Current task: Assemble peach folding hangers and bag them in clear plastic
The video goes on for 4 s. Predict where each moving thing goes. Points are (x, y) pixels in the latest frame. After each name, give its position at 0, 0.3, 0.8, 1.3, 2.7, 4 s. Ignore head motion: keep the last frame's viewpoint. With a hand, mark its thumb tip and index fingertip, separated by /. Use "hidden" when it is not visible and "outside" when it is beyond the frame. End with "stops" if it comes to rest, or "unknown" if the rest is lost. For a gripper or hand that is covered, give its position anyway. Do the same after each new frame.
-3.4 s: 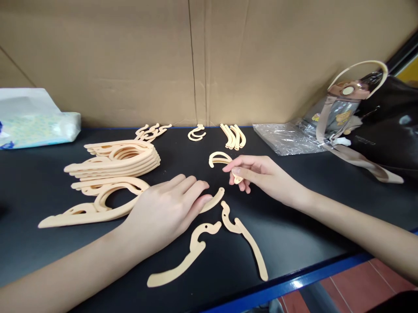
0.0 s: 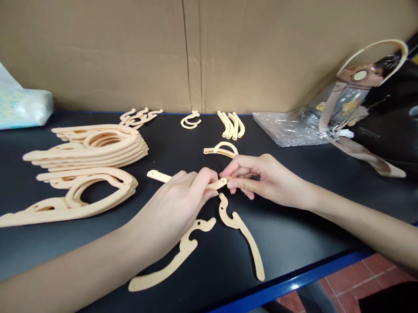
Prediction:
peach hanger hook: (229, 147) (230, 146) (217, 158) (190, 145) (210, 152) (204, 148)
peach curved inner hanger arm: (187, 183) (187, 184) (204, 206) (170, 204) (178, 212) (183, 209)
peach curved inner hanger arm: (217, 151) (217, 151) (222, 153) (232, 150) (233, 176) (233, 180)
left hand: (213, 187)/(212, 192) (214, 189)/(214, 192) (222, 192)/(223, 187) (197, 159)/(204, 168) (217, 177)/(226, 178) (214, 186)/(225, 186)
right hand: (227, 184)/(224, 182) (228, 185)/(220, 177) (235, 160)/(236, 156) (246, 147)/(242, 156) (236, 182)/(231, 178) (236, 184)/(237, 182)

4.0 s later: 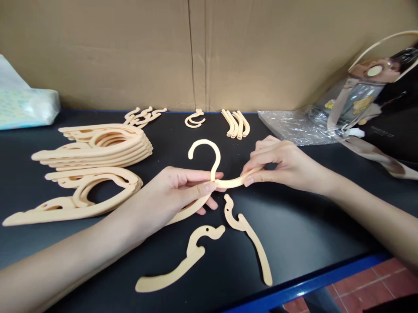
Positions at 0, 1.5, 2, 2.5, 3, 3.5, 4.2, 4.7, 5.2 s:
peach hanger hook: (210, 148) (216, 137) (216, 136) (218, 136) (239, 128) (244, 129) (228, 136) (255, 131) (260, 123)
peach curved inner hanger arm: (189, 210) (216, 181) (218, 178) (221, 176) (219, 190) (217, 195) (217, 197) (230, 188) (226, 183)
peach curved inner hanger arm: (239, 181) (251, 152) (251, 152) (250, 152) (263, 152) (274, 168) (259, 138) (296, 148) hidden
peach notched outer hanger arm: (249, 230) (250, 229) (209, 224) (197, 188) (173, 207) (179, 211) (180, 218) (213, 162) (222, 175)
left hand: (220, 186)/(231, 187) (201, 188)/(217, 168) (232, 223)/(222, 218) (200, 190)/(202, 196) (174, 210)/(168, 226) (195, 212)/(172, 227) (194, 211)/(172, 226) (205, 194)/(215, 184) (204, 191)/(211, 175)
right hand: (243, 185)/(243, 183) (238, 206)/(232, 208) (239, 212)/(235, 211) (232, 180)/(217, 165) (226, 187)/(221, 190) (226, 194)/(222, 196) (228, 195)/(224, 195) (230, 194)/(230, 190) (228, 186)/(237, 178)

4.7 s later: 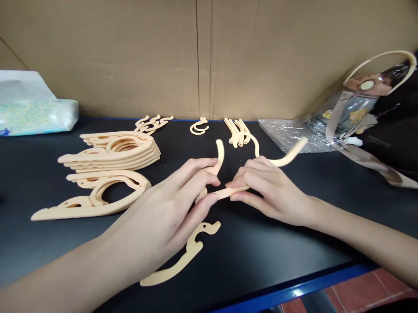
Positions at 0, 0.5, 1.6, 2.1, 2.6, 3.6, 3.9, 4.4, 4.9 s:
peach hanger hook: (253, 141) (259, 133) (221, 161) (224, 169) (217, 165) (202, 169) (199, 171) (197, 171) (200, 168)
peach curved inner hanger arm: (231, 191) (228, 187) (213, 188) (205, 168) (200, 161) (183, 165) (180, 167) (181, 162) (181, 159)
peach curved inner hanger arm: (289, 156) hidden (256, 189) (235, 200) (227, 198) (203, 193) (200, 204) (206, 197) (210, 201)
peach notched outer hanger arm: (216, 167) (224, 179) (189, 158) (212, 161) (210, 155) (201, 161) (199, 162) (200, 158) (198, 152)
peach notched outer hanger arm: (186, 256) (186, 256) (186, 256) (186, 256) (186, 256) (261, 216) (253, 212) (256, 195) (258, 211)
left hand: (209, 196)/(218, 187) (207, 193)/(214, 179) (176, 175)/(194, 174) (220, 207)/(219, 185) (205, 191)/(206, 185) (210, 202)/(218, 197) (220, 209)/(215, 203) (216, 201)/(217, 205) (218, 205)/(220, 208)
right hand: (231, 196)/(231, 193) (229, 189)/(238, 182) (231, 198)/(236, 193) (224, 209)/(222, 196) (226, 202)/(217, 193) (238, 200)/(233, 203) (243, 224)/(254, 217) (241, 194)/(251, 199) (237, 206)/(260, 216)

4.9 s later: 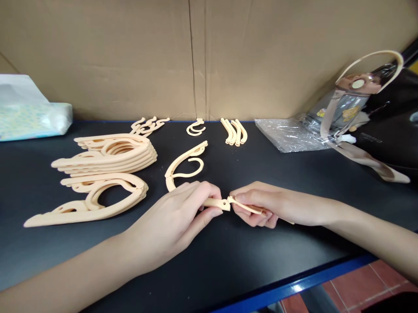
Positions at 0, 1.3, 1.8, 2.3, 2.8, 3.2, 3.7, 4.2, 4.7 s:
peach hanger hook: (197, 169) (181, 154) (197, 170) (196, 170) (198, 169) (198, 168) (201, 169) (199, 168) (203, 172)
peach curved inner hanger arm: (178, 161) (167, 153) (175, 158) (174, 158) (176, 157) (176, 157) (177, 157) (174, 154) (182, 151)
peach curved inner hanger arm: (206, 202) (191, 177) (204, 196) (204, 196) (204, 196) (203, 197) (206, 201) (208, 199) (210, 204)
peach notched outer hanger arm: (194, 153) (186, 141) (190, 149) (189, 149) stops
peach notched outer hanger arm: (255, 210) (243, 268) (245, 202) (245, 203) (243, 207) (241, 209) (238, 210) (236, 207) (244, 204)
left hand: (216, 206)/(217, 208) (207, 185)/(205, 190) (214, 201)/(214, 202) (214, 202)/(214, 203) (213, 202)/(213, 204) (214, 202)/(214, 206) (218, 206)/(217, 210) (219, 204)/(218, 208) (204, 182)/(204, 164)
right hand: (234, 206)/(257, 215) (226, 259)/(263, 268) (229, 189)/(249, 208) (229, 189)/(252, 206) (227, 192)/(248, 209) (227, 195)/(248, 209) (225, 198)/(243, 210) (229, 199)/(240, 210) (231, 216)/(239, 212)

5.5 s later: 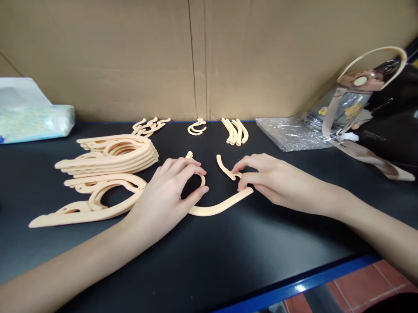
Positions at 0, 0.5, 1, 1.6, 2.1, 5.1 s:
peach hanger hook: (202, 180) (199, 176) (205, 180) (232, 187) (228, 187) hidden
peach curved inner hanger arm: (222, 206) (224, 211) (227, 202) (237, 184) (232, 181) hidden
peach notched outer hanger arm: (189, 156) (181, 156) (193, 175) (207, 199) (201, 209) hidden
peach notched outer hanger arm: (232, 176) (237, 183) (250, 188) (221, 173) (209, 187) hidden
left hand: (206, 186)/(204, 179) (203, 179)/(202, 174) (202, 183)/(205, 178) (202, 201)/(227, 187) (221, 219)/(223, 180) unknown
right hand: (254, 180)/(244, 196) (240, 210)/(250, 198) (253, 193)/(248, 203) (241, 176)/(238, 180) (234, 185)/(231, 176) (233, 195)/(226, 201)

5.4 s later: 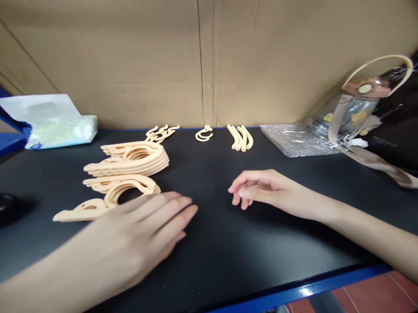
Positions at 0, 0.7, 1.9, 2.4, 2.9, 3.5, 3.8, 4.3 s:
pair of peach notched hanger arms: (156, 134) (153, 134) (200, 135) (216, 198) (213, 196) (208, 195) (215, 198) (215, 200)
peach hanger hook: (203, 136) (203, 136) (203, 136) (203, 136) (199, 138) (211, 164) (219, 193) (220, 197)
right hand: (238, 191)/(231, 195) (167, 126)/(155, 129) (217, 136)/(213, 142) (231, 204)/(229, 200) (200, 140)/(203, 142) (219, 171)/(221, 176) (223, 177)/(226, 177) (228, 137)/(230, 129)

